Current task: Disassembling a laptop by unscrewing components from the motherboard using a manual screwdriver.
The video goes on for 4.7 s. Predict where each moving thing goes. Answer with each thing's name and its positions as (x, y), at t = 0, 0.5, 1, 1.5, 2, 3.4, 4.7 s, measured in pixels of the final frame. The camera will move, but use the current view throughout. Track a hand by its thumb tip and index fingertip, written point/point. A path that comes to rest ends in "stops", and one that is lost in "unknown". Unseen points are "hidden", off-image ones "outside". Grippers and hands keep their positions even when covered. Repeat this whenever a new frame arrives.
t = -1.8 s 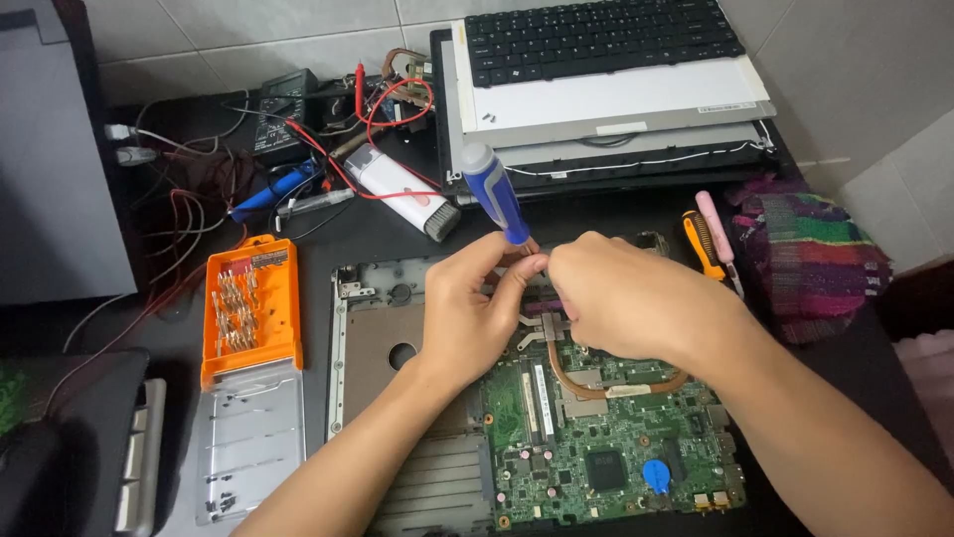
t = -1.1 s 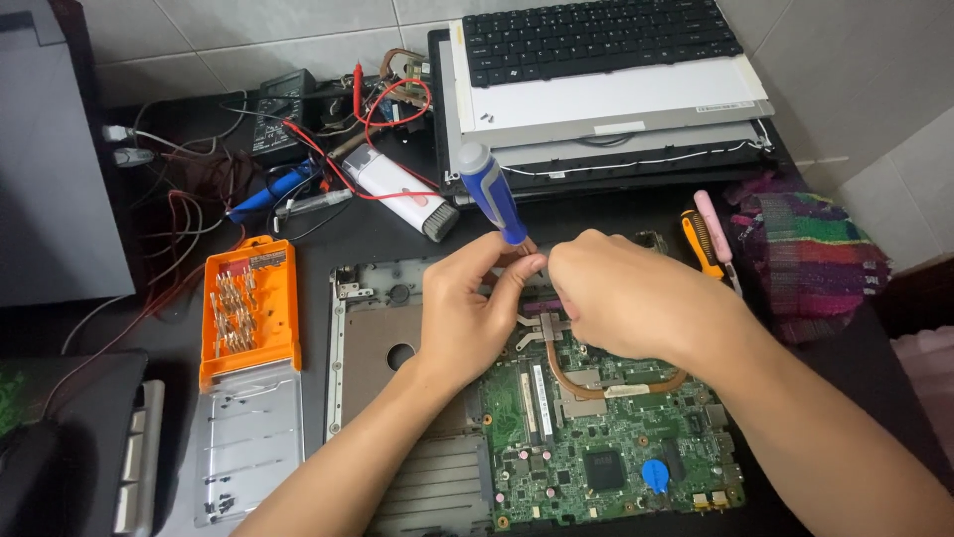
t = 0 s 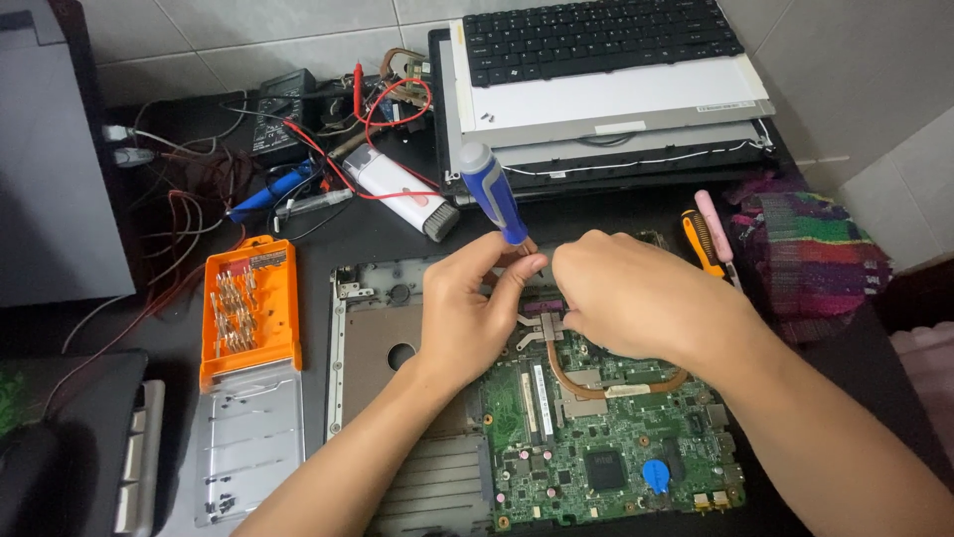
right hand: (582, 318)/(590, 324) (593, 317)/(590, 324) (593, 322)/(591, 324) (595, 328)/(595, 334) (604, 309)/(613, 324) (583, 311)/(590, 324) (588, 325)/(584, 324)

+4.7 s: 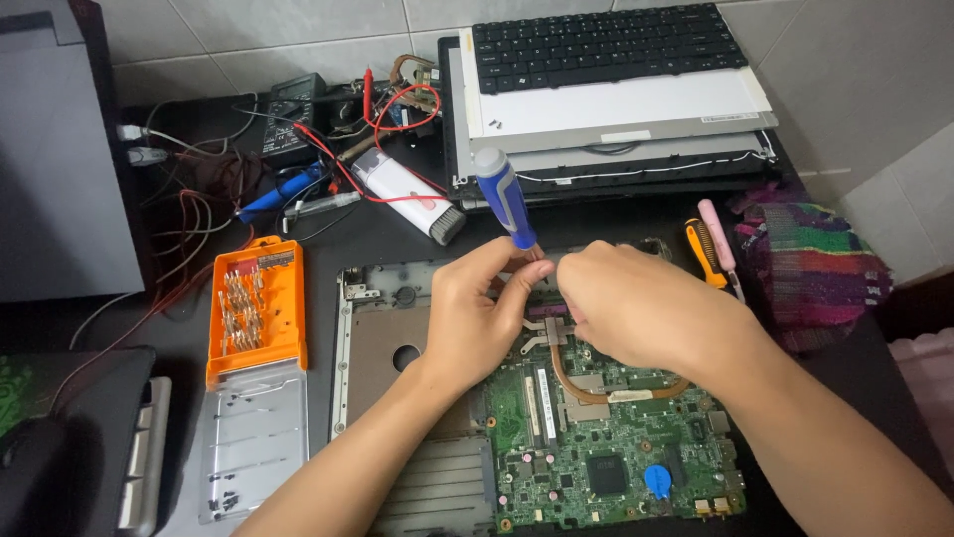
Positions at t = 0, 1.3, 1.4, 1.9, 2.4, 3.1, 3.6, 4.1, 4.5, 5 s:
right hand: (592, 330)/(589, 328) (599, 325)/(603, 339) (600, 326)/(605, 342) (585, 322)/(586, 326) (592, 328)/(594, 333) (597, 326)/(593, 328) (597, 324)/(612, 340) (590, 315)/(606, 333) (594, 324)/(595, 333) (591, 307)/(604, 332)

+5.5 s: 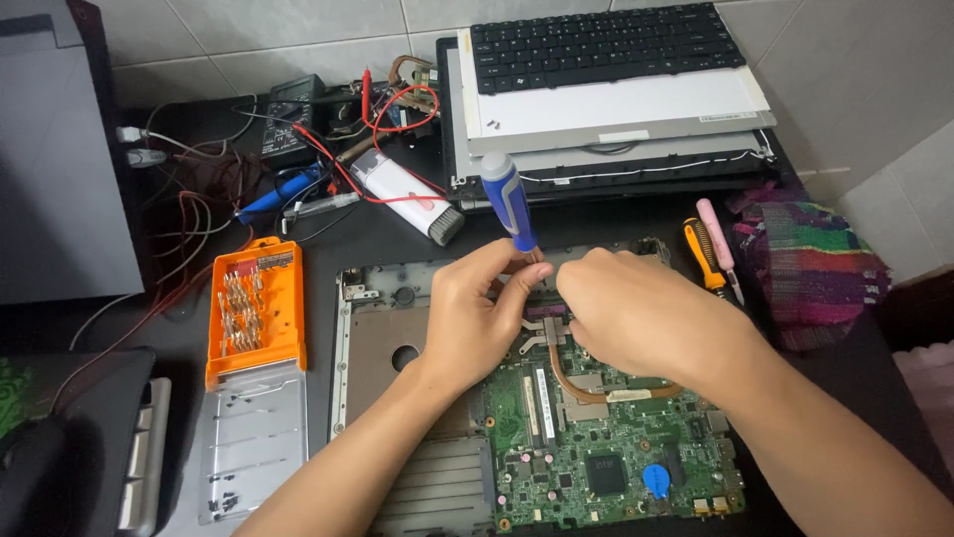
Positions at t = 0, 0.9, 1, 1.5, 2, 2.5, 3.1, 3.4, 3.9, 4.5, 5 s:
blue and grey screwdriver: (511, 210) (514, 210) (514, 211) (560, 239) (570, 269) (590, 263) (584, 271) (576, 286) (568, 283) (510, 240) (486, 237)
left hand: (541, 264)/(539, 266) (540, 264)/(541, 267) (542, 264)/(543, 269) (574, 303)/(580, 301) (582, 309)/(593, 311) (582, 308)/(598, 311) (587, 312)/(599, 317) (594, 327)/(599, 310) (589, 319)/(597, 312) (578, 297)/(561, 298) (557, 273)/(545, 266)
right hand: (590, 318)/(589, 327) (595, 322)/(596, 330) (597, 324)/(595, 333) (598, 195)/(569, 204) (553, 236)/(519, 195) (576, 240)/(558, 225) (603, 246)/(555, 221) (569, 267)/(552, 284) (572, 257)/(527, 248) (591, 312)/(616, 338) (581, 322)/(605, 331)

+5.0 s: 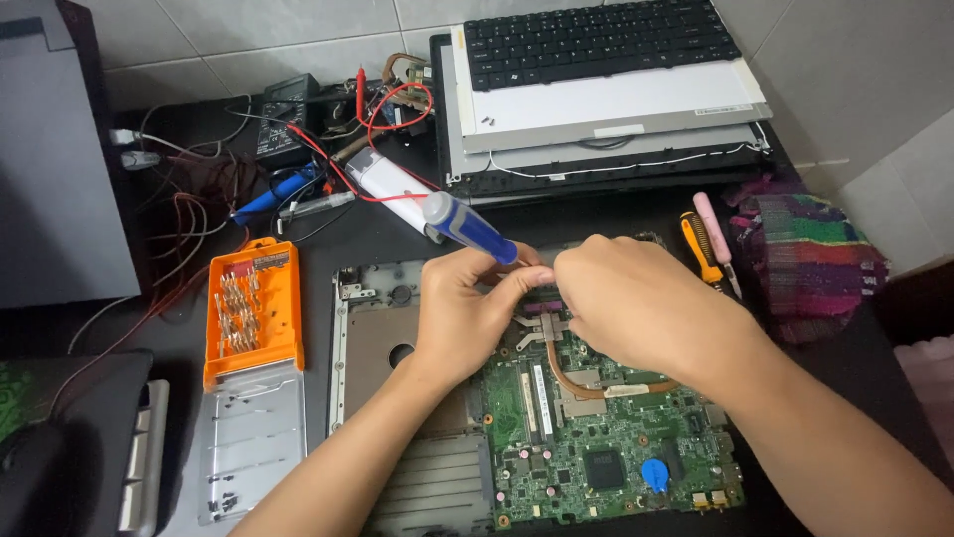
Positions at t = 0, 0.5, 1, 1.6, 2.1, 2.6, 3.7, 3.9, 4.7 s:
blue and grey screwdriver: (479, 234) (464, 231) (464, 232) (472, 241) (472, 244) (470, 248) (470, 253) stops
right hand: (576, 318)/(600, 326) (588, 323)/(611, 348) (595, 328)/(587, 341) (579, 321)/(592, 327) (583, 330)/(598, 341) (583, 331)/(582, 322) (585, 325)/(590, 332) stops

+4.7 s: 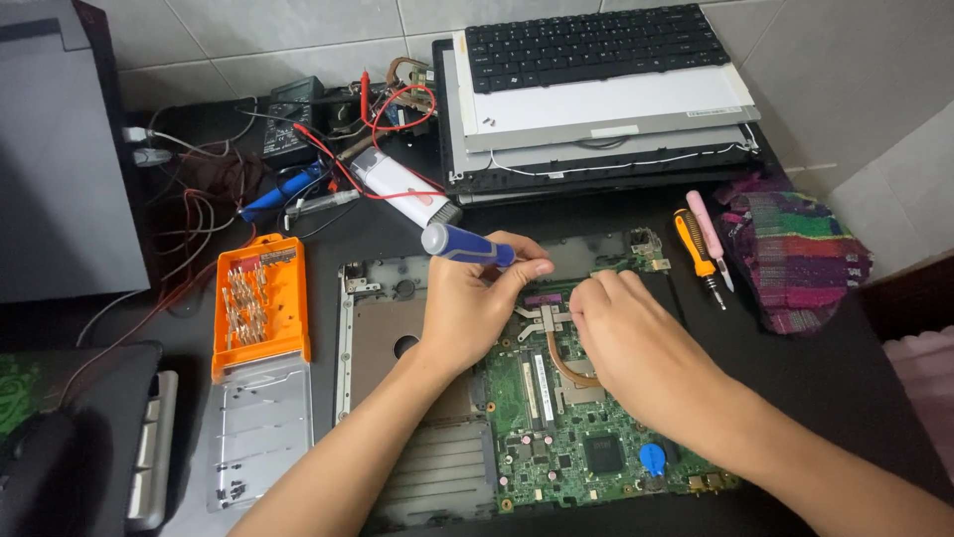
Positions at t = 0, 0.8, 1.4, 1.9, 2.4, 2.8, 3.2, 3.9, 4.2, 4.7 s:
blue and grey screwdriver: (475, 249) (474, 259) (473, 258) (473, 261) (473, 262) (472, 262) stops

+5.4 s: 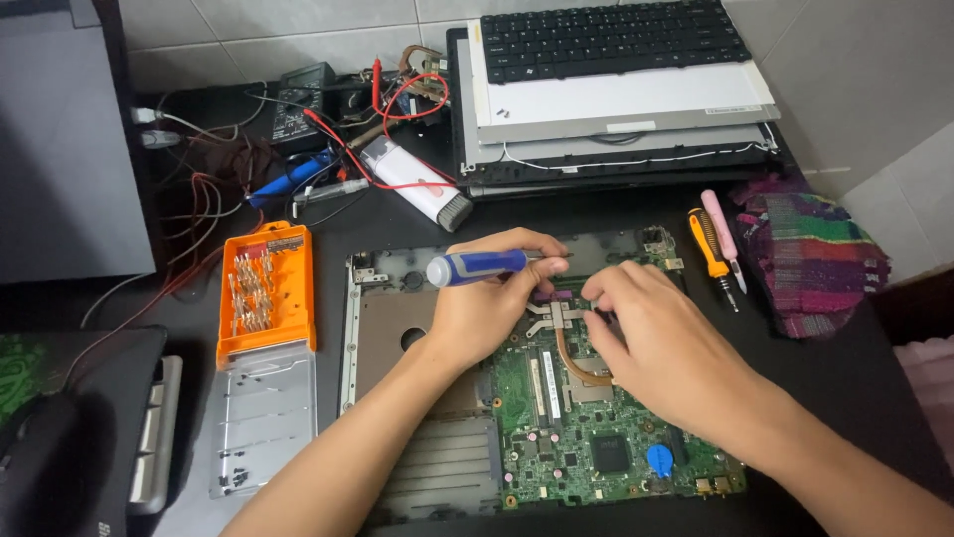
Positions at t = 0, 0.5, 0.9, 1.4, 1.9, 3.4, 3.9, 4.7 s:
blue and grey screwdriver: (484, 265) (485, 265) (486, 266) (485, 267) (488, 265) (489, 265) (488, 260) (492, 241)
tiny black screw: (587, 310) hidden hidden hidden hidden hidden (600, 227) (514, 107)
right hand: (600, 318)/(595, 308) (597, 311)/(600, 325) (599, 321)/(603, 307) (597, 316)/(596, 321) (594, 316)/(597, 320) (595, 309)/(586, 306) (610, 231)/(608, 235) (518, 100)/(512, 114)

